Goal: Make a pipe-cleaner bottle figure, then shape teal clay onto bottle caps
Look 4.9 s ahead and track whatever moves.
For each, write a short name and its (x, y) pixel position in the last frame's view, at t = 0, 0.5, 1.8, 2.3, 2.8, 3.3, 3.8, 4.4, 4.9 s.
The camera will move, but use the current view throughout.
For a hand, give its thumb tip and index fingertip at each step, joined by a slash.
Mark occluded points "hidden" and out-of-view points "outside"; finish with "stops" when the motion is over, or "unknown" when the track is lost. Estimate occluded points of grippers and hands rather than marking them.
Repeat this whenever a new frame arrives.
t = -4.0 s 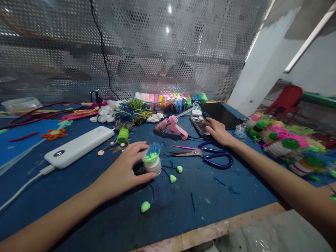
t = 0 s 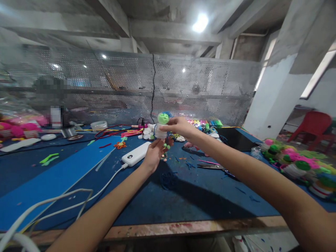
white bottle figure with green head and blue hair: (162, 126) (162, 124) (170, 126) (170, 136) (173, 138) (176, 136) (175, 135) (183, 145) (191, 172)
left hand: (167, 139)/(168, 139) (169, 142)/(168, 142) (161, 134)/(163, 135) (160, 135)/(156, 137) (166, 140)/(163, 141) (171, 149)/(171, 144) (172, 151)/(170, 153) (175, 156)/(173, 153) (170, 147)/(168, 148)
right hand: (158, 129)/(162, 130) (159, 127)/(160, 128) (166, 130)/(170, 130) (168, 140)/(178, 139) (171, 142)/(179, 142) (174, 139)/(179, 140) (173, 138)/(177, 138) (181, 147)/(188, 146) (191, 179)/(191, 172)

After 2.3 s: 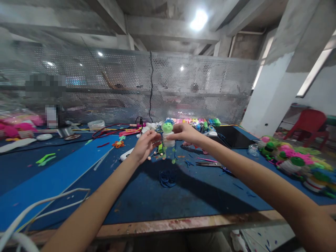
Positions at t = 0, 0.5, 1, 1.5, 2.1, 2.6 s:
white bottle figure with green head and blue hair: (169, 134) (171, 137) (174, 135) (174, 134) (181, 143) (190, 170)
left hand: (158, 133)/(155, 136) (164, 138)/(161, 140) (169, 147)/(169, 143) (170, 150)/(168, 151) (174, 154)/(172, 152) (168, 146)/(166, 146)
right hand: (166, 139)/(176, 138) (169, 141)/(177, 140) (172, 138)/(177, 139) (171, 136)/(176, 137) (179, 145)/(186, 145) (190, 177)/(189, 170)

